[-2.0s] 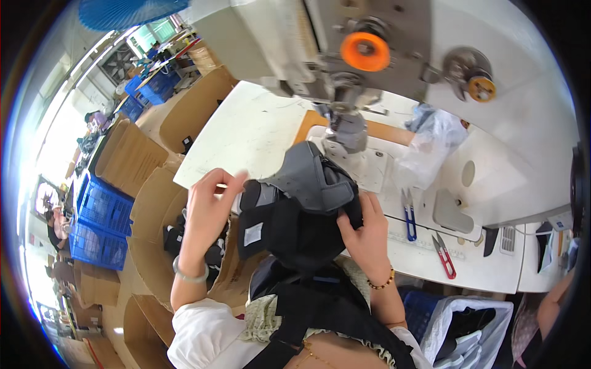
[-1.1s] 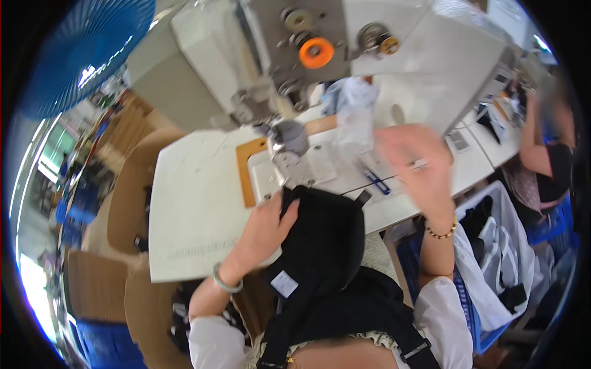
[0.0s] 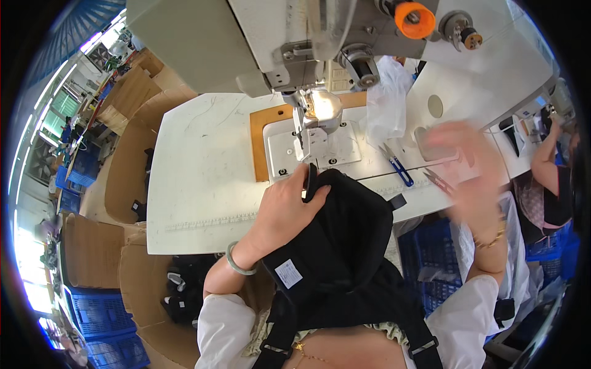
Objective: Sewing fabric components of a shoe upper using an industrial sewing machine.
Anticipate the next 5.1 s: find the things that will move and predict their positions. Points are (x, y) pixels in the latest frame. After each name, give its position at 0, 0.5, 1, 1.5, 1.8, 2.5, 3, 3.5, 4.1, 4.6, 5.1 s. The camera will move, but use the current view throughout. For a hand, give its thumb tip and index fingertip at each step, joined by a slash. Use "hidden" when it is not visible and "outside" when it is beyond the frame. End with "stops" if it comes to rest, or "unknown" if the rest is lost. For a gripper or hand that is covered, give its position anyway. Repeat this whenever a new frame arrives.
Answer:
black and grey shoe upper: (334, 229) (333, 228) (299, 237) (268, 224) (263, 222) (224, 139) (295, 112) (315, 113) (315, 118) (321, 115) (323, 120)
left hand: (327, 189)/(310, 181) (323, 188)/(311, 158) (280, 196)/(280, 182) (251, 180)/(256, 168) (248, 174)/(256, 161) (199, 96)/(196, 91) (272, 96)/(273, 87) (282, 104)/(282, 99) (278, 115)/(282, 104) (285, 127)/(291, 108) (287, 130)/(296, 115)
right hand: (465, 151)/(462, 136) (358, 185)/(366, 171) (313, 192)/(311, 177) (287, 190)/(284, 167) (293, 181)/(302, 176) (356, 156)/(356, 143) (328, 89)/(331, 83) (339, 91)/(337, 87) (342, 102)/(334, 93) (351, 110)/(344, 104) (354, 122)/(349, 112)

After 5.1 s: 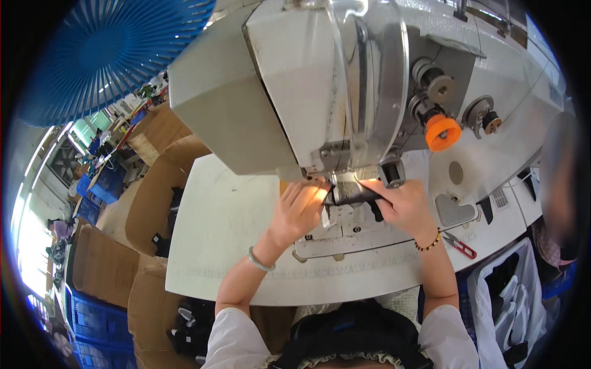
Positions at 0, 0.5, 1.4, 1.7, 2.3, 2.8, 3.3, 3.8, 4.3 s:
left hand: (315, 199)/(325, 186) (312, 198)/(325, 183) (316, 206)/(328, 193) (316, 208)/(329, 194) (315, 208)/(325, 195) (317, 209)/(326, 197) (319, 208)/(328, 196) (319, 209)/(323, 201) (322, 211)/(328, 201)
right hand: (378, 194)/(373, 185) (376, 195)/(371, 190) (384, 202)/(364, 189) (386, 202)/(363, 190) (384, 201)/(366, 192) stops

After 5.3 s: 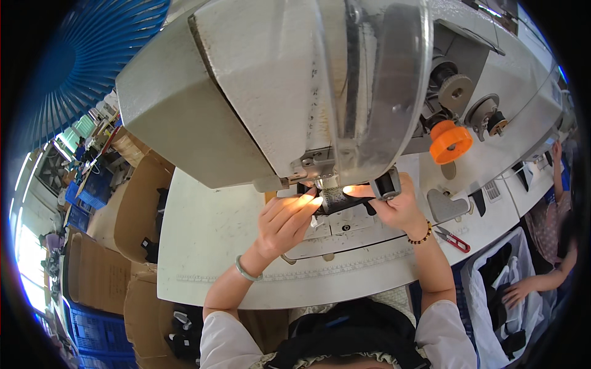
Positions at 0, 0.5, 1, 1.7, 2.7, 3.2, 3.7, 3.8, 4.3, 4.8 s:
black and grey shoe upper: (336, 198) (335, 193) (334, 187) (335, 189) (334, 188) (335, 189) (326, 179) (314, 178) (321, 180) (305, 183)
left hand: (307, 207)/(316, 201) (305, 205)/(316, 197) (298, 200)/(309, 192) (299, 191)/(300, 189) (299, 187)/(301, 187) (299, 186)/(300, 182) (299, 160)/(297, 148) (297, 162)/(298, 149) (299, 161)/(303, 148) (289, 161)/(293, 150)
right hand: (369, 194)/(357, 192) (366, 193)/(360, 192) (362, 189)/(365, 190) (361, 181)/(366, 184) (362, 177)/(366, 181) (362, 182)/(362, 182) (358, 160)/(357, 138) (350, 159)/(355, 132) (356, 158)/(356, 138) (350, 163)/(350, 157)

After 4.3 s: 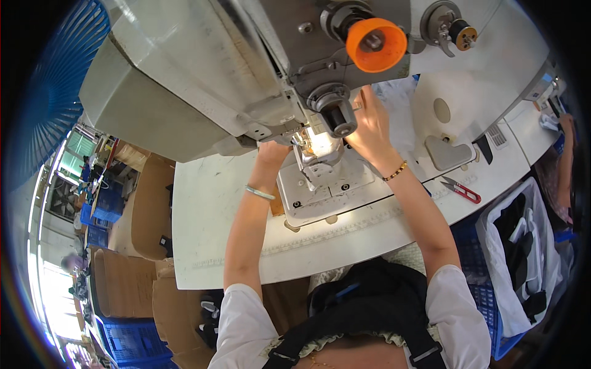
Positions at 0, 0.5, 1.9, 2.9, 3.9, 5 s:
black and grey shoe upper: (312, 143) (293, 148) (317, 157) (317, 165) (315, 163) (318, 159)
left hand: (290, 128)/(291, 115) (276, 130)/(277, 118) (284, 163)/(296, 148) (288, 168)/(297, 155) (283, 166)/(294, 155) (298, 170)/(303, 162)
right hand: (341, 114)/(336, 93) (333, 119)/(331, 112) (347, 159)/(335, 149) (344, 161)/(339, 155) (344, 162)/(338, 155) (345, 158)/(341, 151)

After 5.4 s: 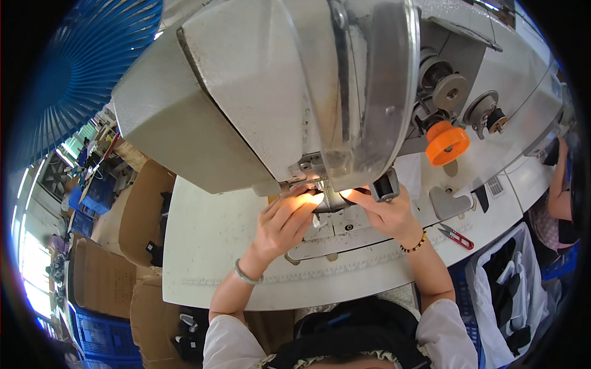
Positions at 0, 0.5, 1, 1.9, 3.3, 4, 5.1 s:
black and grey shoe upper: (332, 200) (333, 197) (331, 196) (331, 194) (325, 195) (311, 200) (307, 296)
left hand: (305, 209)/(314, 200) (307, 205)/(315, 199) (303, 204)/(312, 197) (303, 195)/(305, 191) (301, 193)/(305, 188) (296, 184)/(293, 181) (303, 245)/(305, 255)
right hand: (361, 199)/(356, 196) (358, 196)/(355, 190) (360, 194)/(358, 190) (360, 188)/(362, 188) (359, 181)/(363, 180) (359, 183)/(345, 172) (409, 236)/(406, 230)

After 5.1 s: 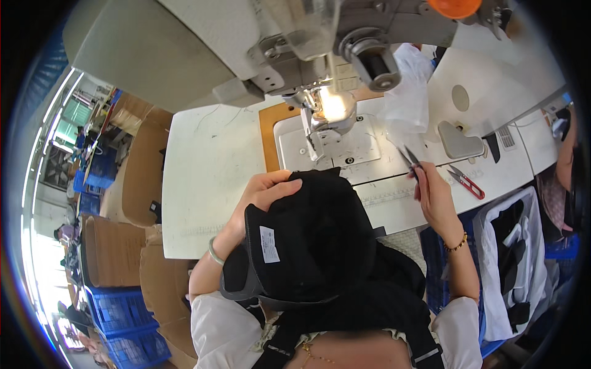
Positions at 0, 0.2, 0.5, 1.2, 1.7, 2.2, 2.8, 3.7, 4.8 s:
black and grey shoe upper: (305, 238) (304, 240) (305, 244) (305, 244) (310, 241) (312, 240) (310, 241) (242, 217) hidden
blue thread snips: (413, 164) (360, 183) (315, 185) (323, 182) (381, 176) (376, 198) (378, 199) (402, 189) (341, 242)
left hand: (299, 179)/(302, 190) (299, 183)/(304, 190) (301, 184)/(294, 196) (301, 185)/(286, 199) (295, 185)/(296, 191) (299, 186)/(295, 194) (297, 186)/(288, 196) (197, 198)/(199, 195) (245, 319)/(247, 319)
right hand: (417, 175)/(414, 168) (370, 189)/(365, 161) (337, 196)/(329, 163) (336, 192)/(335, 167) (375, 189)/(375, 166) (376, 206)/(385, 193) (378, 207)/(383, 189) (399, 189)/(404, 173) (284, 244)/(259, 225)

